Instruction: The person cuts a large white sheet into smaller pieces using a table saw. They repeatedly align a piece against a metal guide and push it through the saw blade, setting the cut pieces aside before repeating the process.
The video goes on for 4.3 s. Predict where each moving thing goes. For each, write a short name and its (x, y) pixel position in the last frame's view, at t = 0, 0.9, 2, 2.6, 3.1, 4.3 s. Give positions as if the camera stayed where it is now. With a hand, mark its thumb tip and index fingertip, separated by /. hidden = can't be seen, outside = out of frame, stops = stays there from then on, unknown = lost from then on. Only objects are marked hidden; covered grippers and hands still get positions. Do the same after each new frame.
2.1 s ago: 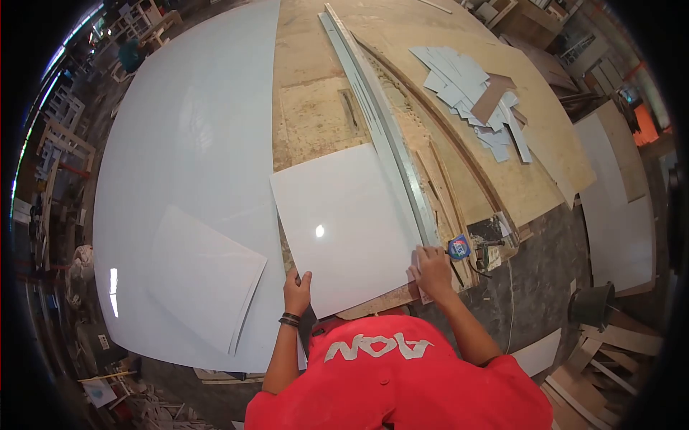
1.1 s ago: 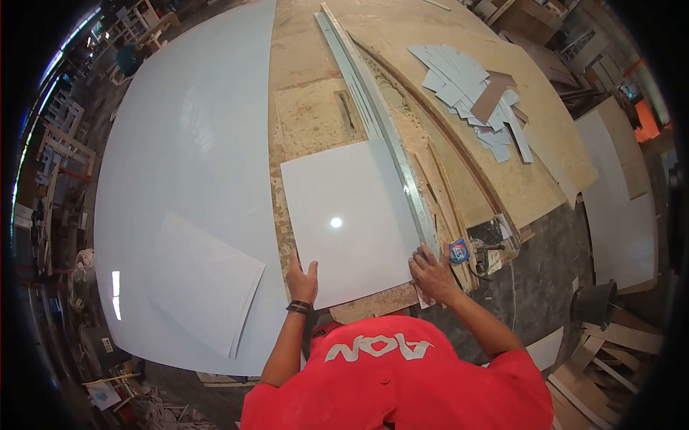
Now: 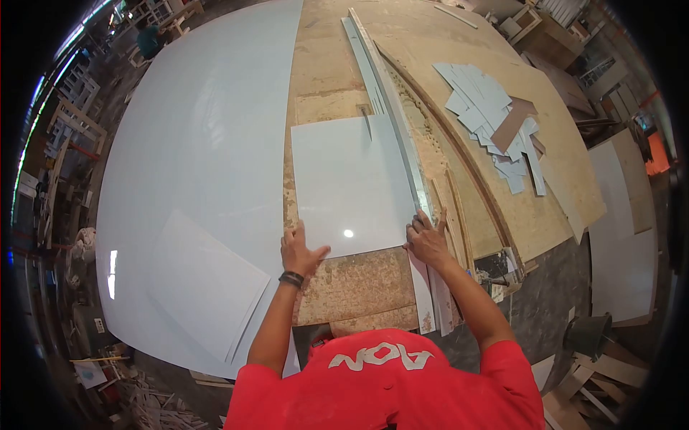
white laminate sheet: (350, 185) (344, 139) (339, 119) (327, 104) (325, 104) (267, 211)
white laminate strip with brown back: hidden hidden hidden (371, 98) (368, 89) (371, 55)
left hand: (324, 243)/(300, 219) (322, 202)/(308, 181) (318, 174)/(306, 156) (317, 153)/(304, 137) (305, 148)/(295, 135) (227, 283)/(225, 268)
right hand: (406, 245)/(411, 228) (395, 191)/(401, 178) (397, 160)/(395, 147) (392, 140)/(391, 130) (388, 128)/(387, 116) (381, 66)/(388, 68)

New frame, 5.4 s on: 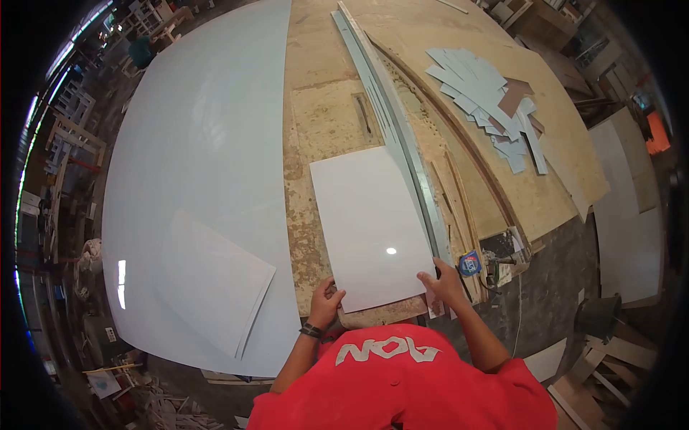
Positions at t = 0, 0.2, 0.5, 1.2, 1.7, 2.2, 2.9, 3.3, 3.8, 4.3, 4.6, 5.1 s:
white laminate sheet: (371, 228) (373, 224) (379, 218) (369, 183) (360, 143) (350, 113) (335, 93) (332, 91) (301, 115) (287, 150) (288, 158) (287, 160)
white laminate strip with brown back: hidden hidden hidden hidden hidden hidden (365, 85) (364, 81) (369, 62) (351, 67) (351, 67) (312, 74)
left hand: (343, 291)/(340, 277) (353, 287)/(344, 268) (353, 279)/(341, 258) (344, 239)/(332, 221) (334, 189)/(323, 176) (326, 153)/(316, 144) (319, 125)/(310, 117) (315, 119)/(307, 114) (281, 149)/(276, 145) (268, 198)/(262, 191) (270, 207)/(265, 199) (271, 208)/(266, 200)
right hand: (421, 276)/(428, 263) (429, 284)/(437, 266) (431, 286)/(432, 264) (421, 246)/(421, 226) (408, 198)/(408, 179) (396, 159)/(397, 145) (387, 129)/(387, 119) (384, 122)/(386, 113) (387, 105)/(387, 103) (407, 71)/(409, 72) (375, 69)/(382, 66) (340, 61)/(348, 53)

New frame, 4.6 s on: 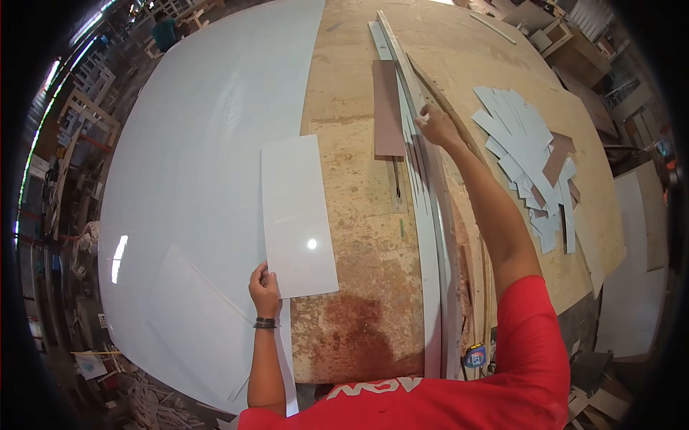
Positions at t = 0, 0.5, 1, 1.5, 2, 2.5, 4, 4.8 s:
white laminate sheet: (298, 216) (297, 217) (294, 214) (290, 210) (288, 221) (285, 270) (409, 313) (407, 279)
white laminate strip with brown back: (388, 109) (339, 106) (296, 96) (301, 91) (347, 98) (423, 142) (516, 119) (516, 119)
left hand: (272, 274)/(267, 263) (274, 276)/(269, 263) (272, 277)/(266, 263) (273, 280)/(267, 265) (271, 279)/(265, 266) (261, 320)/(260, 303) (386, 363)/(380, 341) (385, 331)/(376, 306)
right hand: (419, 117)/(427, 112) (375, 94)/(385, 84) (324, 107)/(318, 89) (324, 95)/(322, 89) (360, 101)/(357, 100) (517, 301)/(499, 280) (430, 383)/(434, 366) (428, 349)/(433, 334)

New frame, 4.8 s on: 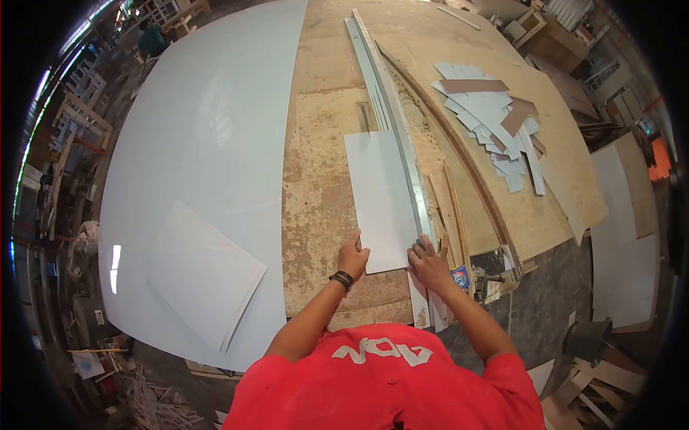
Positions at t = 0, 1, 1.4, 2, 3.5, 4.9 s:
white laminate sheet: (381, 200) (370, 146) (365, 124) (351, 102) (300, 129) (381, 227)
white laminate strip with brown back: hidden hidden hidden (374, 109) (361, 60) (494, 117)
left hand: (366, 251)/(357, 230) (358, 200)/(352, 190) (353, 172)/(347, 162) (349, 142)/(342, 135) (291, 179)/(289, 175) (372, 283)/(369, 267)
right hand: (409, 268)/(412, 251) (399, 204)/(401, 192) (392, 173)/(395, 166) (385, 144)/(389, 138) (379, 79)/(381, 81) (399, 292)/(398, 285)

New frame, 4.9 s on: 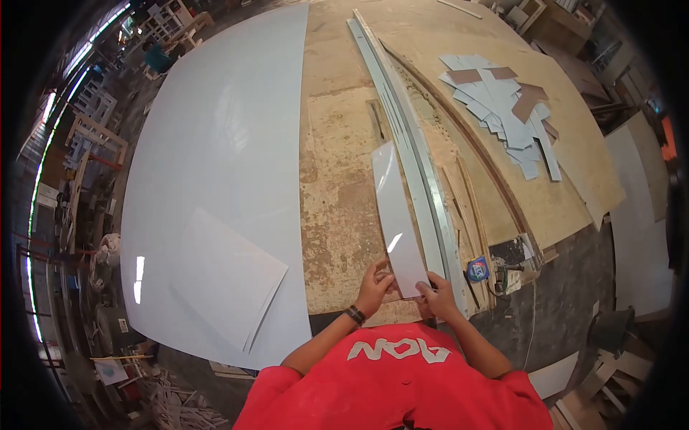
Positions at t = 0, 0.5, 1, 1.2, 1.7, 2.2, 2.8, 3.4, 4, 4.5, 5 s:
white laminate sheet: (397, 220) (417, 220) (415, 207) (412, 199) (407, 180) (403, 163) (394, 134) (387, 108) (381, 94) (384, 76) (517, 48)
left hand: (392, 277)/(388, 261) (416, 269)/(408, 247) (416, 254)/(407, 233) (414, 245)/(405, 224) (410, 221)/(401, 203) (348, 204)/(342, 197) (315, 215)/(309, 204) (315, 215)/(309, 203) (315, 215)/(309, 203) (315, 214)/(309, 203) (285, 242)/(278, 235)
right hand: (418, 285)/(417, 278) (437, 295)/(441, 274) (437, 276)/(436, 263) (436, 267)/(434, 253) (433, 238)/(430, 231) (426, 216)/(425, 211) (415, 178)/(415, 178) (405, 144)/(405, 147) (400, 124)/(401, 129) (409, 95)/(407, 95) (552, 93)/(556, 85)

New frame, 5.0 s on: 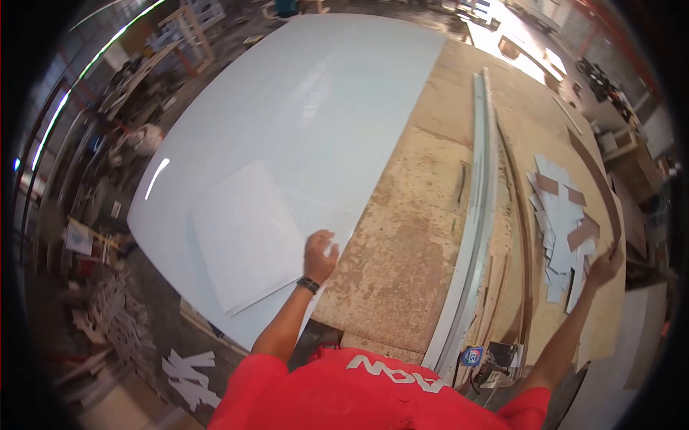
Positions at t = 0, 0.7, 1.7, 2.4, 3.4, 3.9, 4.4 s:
white laminate sheet: (603, 188) (549, 224) stops
white laminate sheet: (248, 236) (252, 234) (405, 266) (404, 282) (420, 244) (429, 219) (432, 206)
left hand: (333, 246)/(331, 236) (233, 274)/(210, 281) (332, 292)/(329, 283) (357, 300)/(352, 284) (368, 280)/(360, 254) (377, 269)/(380, 241) (383, 254)/(386, 227)
right hand: (610, 244)/(616, 239) (487, 292)/(492, 279) (444, 334)/(449, 319) (419, 364)/(432, 344) (438, 320)/(452, 305) (447, 292)/(460, 279) (466, 270)/(468, 267)

